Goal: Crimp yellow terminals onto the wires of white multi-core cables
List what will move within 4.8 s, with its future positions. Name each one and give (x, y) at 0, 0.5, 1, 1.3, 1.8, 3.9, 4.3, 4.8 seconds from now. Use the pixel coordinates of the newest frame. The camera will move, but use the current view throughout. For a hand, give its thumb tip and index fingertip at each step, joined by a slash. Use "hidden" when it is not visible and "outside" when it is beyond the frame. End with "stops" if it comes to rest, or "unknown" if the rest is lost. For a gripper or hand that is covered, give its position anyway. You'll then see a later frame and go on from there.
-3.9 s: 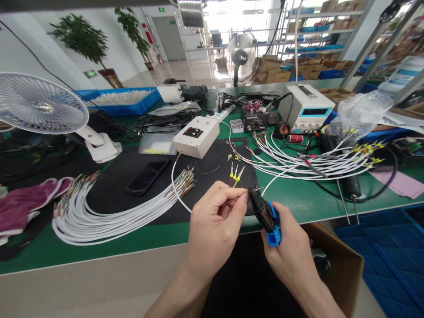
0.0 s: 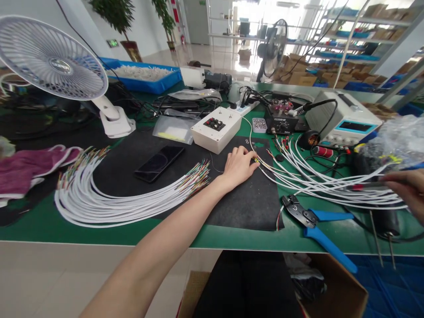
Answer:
red and grey wire cutters: hidden hidden (319, 201) (285, 201) (246, 196) outside outside outside
left hand: (258, 164)/(257, 158) (253, 160)/(255, 154) (261, 160)/(257, 159) (251, 153)/(252, 152) (250, 155)/(249, 150) (243, 292)/(254, 275) outside outside

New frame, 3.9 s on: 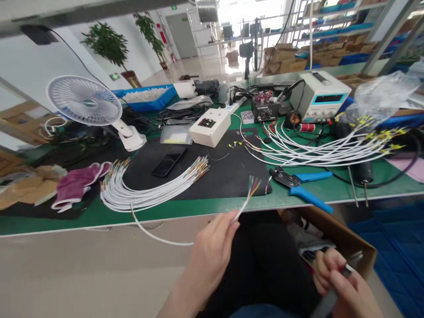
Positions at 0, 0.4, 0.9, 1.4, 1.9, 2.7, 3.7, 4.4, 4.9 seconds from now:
red and grey wire cutters: (343, 278) (350, 281) (361, 276) (360, 296) (368, 288) (374, 278) (372, 279) (369, 277) (359, 276)
white multi-core cable: (179, 244) (240, 278) (253, 272) (255, 257) (260, 253) (265, 253) (264, 252) (258, 247) (250, 245)
left hand: (234, 227)/(242, 217) (294, 285)/(307, 272) (321, 283)/(328, 278) (332, 248)/(338, 262) (341, 255)/(348, 261) (352, 258)/(348, 277) (354, 259)/(358, 280) (352, 258)/(354, 275) (352, 252)/(352, 265)
right hand: (326, 266)/(333, 277) (332, 260)/(317, 251) (333, 265)/(324, 265) (353, 281)/(351, 280) (363, 285)/(346, 264) (360, 278)/(345, 274) (360, 279)/(362, 296) (356, 276)/(349, 284) (340, 267)/(347, 284)

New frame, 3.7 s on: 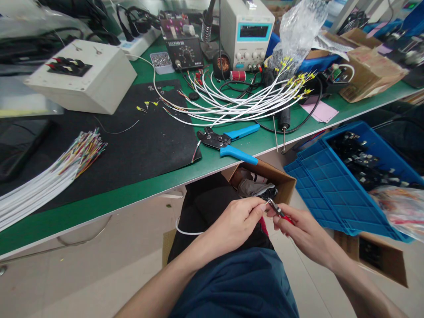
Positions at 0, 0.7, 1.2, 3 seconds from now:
red and grey wire cutters: (280, 213) (281, 210) (279, 208) (217, 104)
white multi-core cable: (184, 233) (183, 227) (182, 225) (17, 177)
left hand: (268, 204)/(271, 218) (269, 202)/(271, 214) (272, 195)/(274, 204) (157, 164)/(166, 162)
right hand: (273, 216)/(275, 227) (274, 212)/(270, 220) (268, 207)/(273, 216) (218, 165)/(228, 150)

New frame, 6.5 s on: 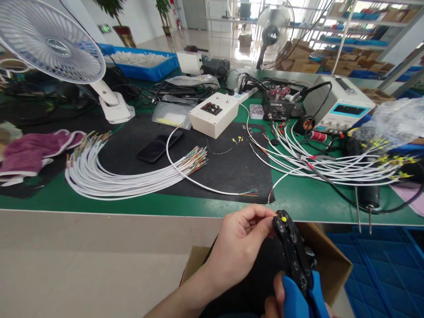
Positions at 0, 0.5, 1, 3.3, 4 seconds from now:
blue-handled crimping tool: (298, 268) (297, 268) (297, 258) (301, 187) (310, 189)
white multi-core cable: (187, 178) (187, 178) (187, 178) (203, 180) (197, 185)
yellow terminal: (284, 219) (285, 219) (279, 218) (294, 148) (308, 154)
left hand: (277, 218)/(280, 222) (281, 220)/(280, 221) (269, 211)/(266, 206) unknown
right hand: outside/(281, 306) outside/(279, 306) (290, 268)/(287, 237) (278, 200)/(281, 200) (277, 207)/(277, 207)

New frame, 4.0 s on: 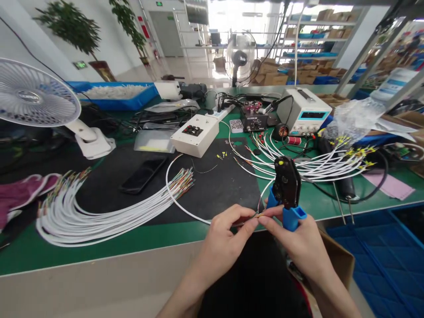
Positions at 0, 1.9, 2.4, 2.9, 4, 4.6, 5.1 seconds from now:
blue-handled crimping tool: (288, 194) (260, 205) (259, 209) (257, 212) (256, 222) (257, 222) (254, 224)
white multi-core cable: (184, 210) hidden hidden (184, 188) (175, 194) stops
yellow terminal: (280, 163) (250, 174) (248, 178) (247, 182) (248, 192) (249, 193) (244, 195)
right hand: (261, 218)/(263, 217) (257, 229)/(270, 197) unknown

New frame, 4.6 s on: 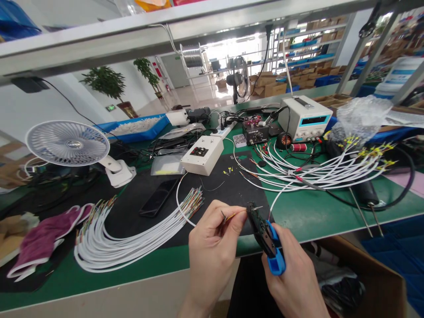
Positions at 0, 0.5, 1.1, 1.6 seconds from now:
blue-handled crimping tool: (268, 240) (265, 242) (266, 240) (273, 229)
left hand: (241, 214)/(247, 218) (236, 217)/(241, 225) (240, 214)/(246, 225) (248, 212)/(255, 218)
right hand: (271, 255)/(264, 229) (268, 255)/(264, 230) (270, 253)/(263, 229) (267, 235)/(266, 234)

